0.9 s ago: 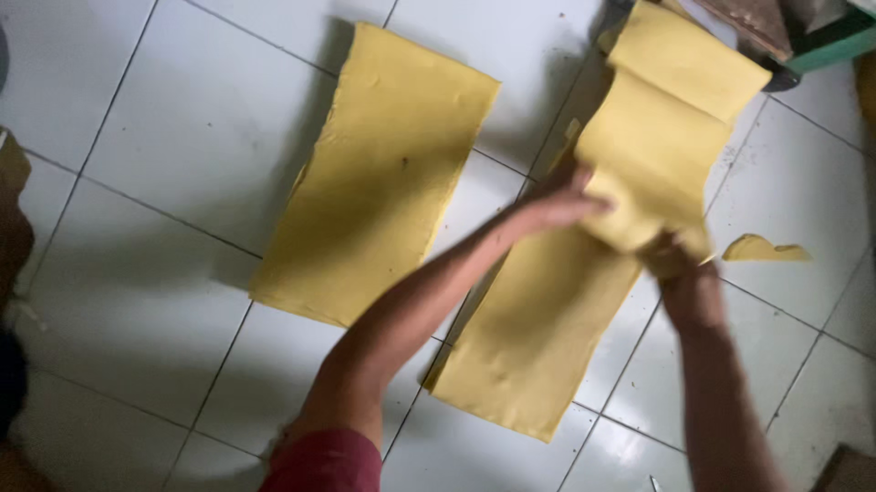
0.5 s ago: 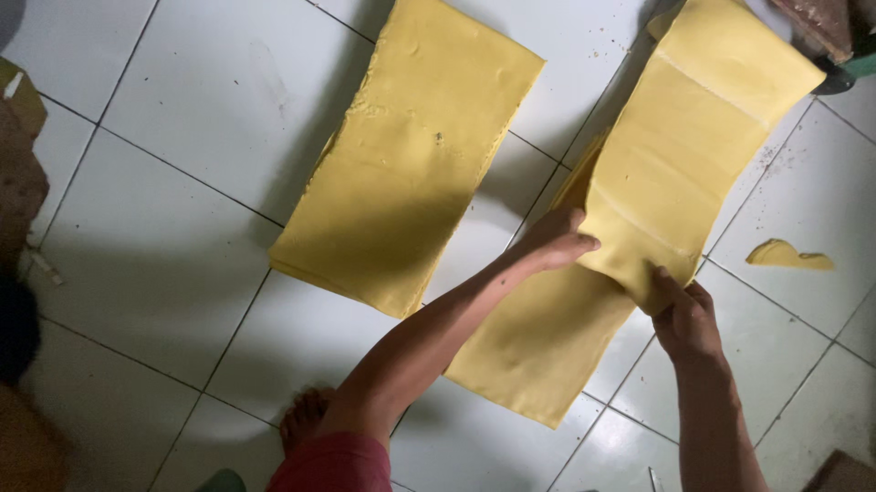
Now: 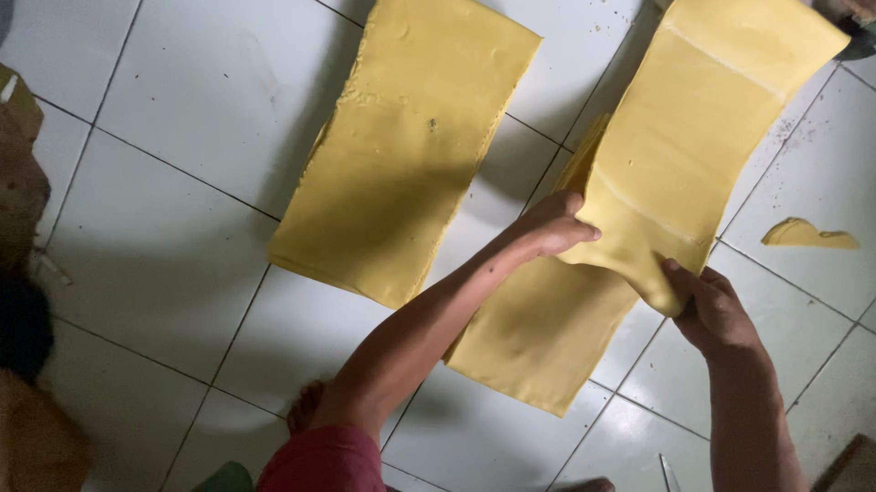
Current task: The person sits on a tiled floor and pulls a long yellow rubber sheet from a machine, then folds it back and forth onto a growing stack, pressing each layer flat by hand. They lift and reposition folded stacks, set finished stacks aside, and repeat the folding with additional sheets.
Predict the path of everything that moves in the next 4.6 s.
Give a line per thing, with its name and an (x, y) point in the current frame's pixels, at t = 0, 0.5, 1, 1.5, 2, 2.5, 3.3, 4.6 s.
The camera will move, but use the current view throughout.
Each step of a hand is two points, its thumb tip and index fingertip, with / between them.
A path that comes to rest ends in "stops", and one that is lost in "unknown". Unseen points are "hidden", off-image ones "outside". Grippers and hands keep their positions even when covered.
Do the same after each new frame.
long yellow rubber sheet: (688, 141) (659, 145) (683, 145) (675, 165) (770, 215) (667, 229) (633, 223) (553, 281)
left hand: (592, 233)/(572, 221) (621, 99)/(594, 74) (676, 61)/(696, 91) (639, 217)/(680, 249) (604, 295)/(634, 326) (564, 321)/(592, 350) (547, 324)/(575, 354) (483, 336)/(484, 324)
right hand: (673, 264)/(654, 260) (746, 177)/(736, 182) (773, 139)/(753, 119) (688, 235)/(666, 213) (726, 263)/(754, 231) (627, 310)/(660, 285) (575, 325)/(598, 286) (552, 364)/(547, 350)

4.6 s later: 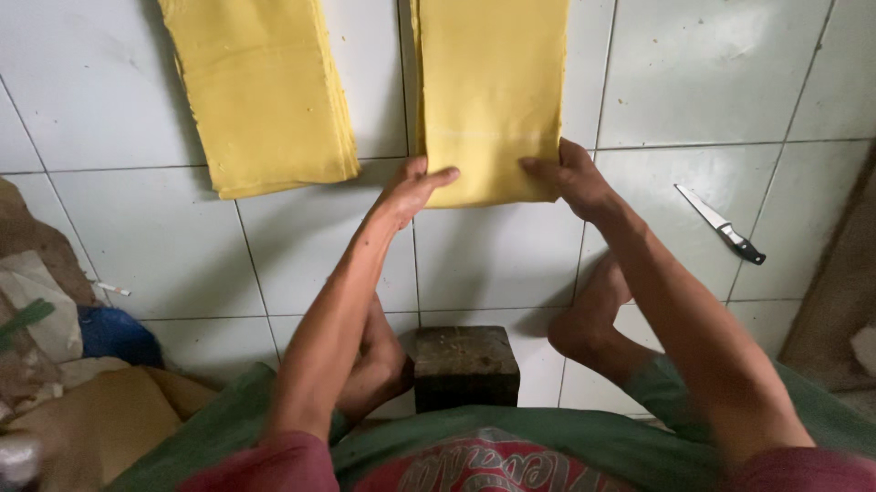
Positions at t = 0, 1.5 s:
long yellow rubber sheet: (493, 75) (497, 25)
left hand: (456, 169)/(459, 161) (476, 47)/(425, 6)
right hand: (526, 156)/(524, 149) (524, 21)/outside

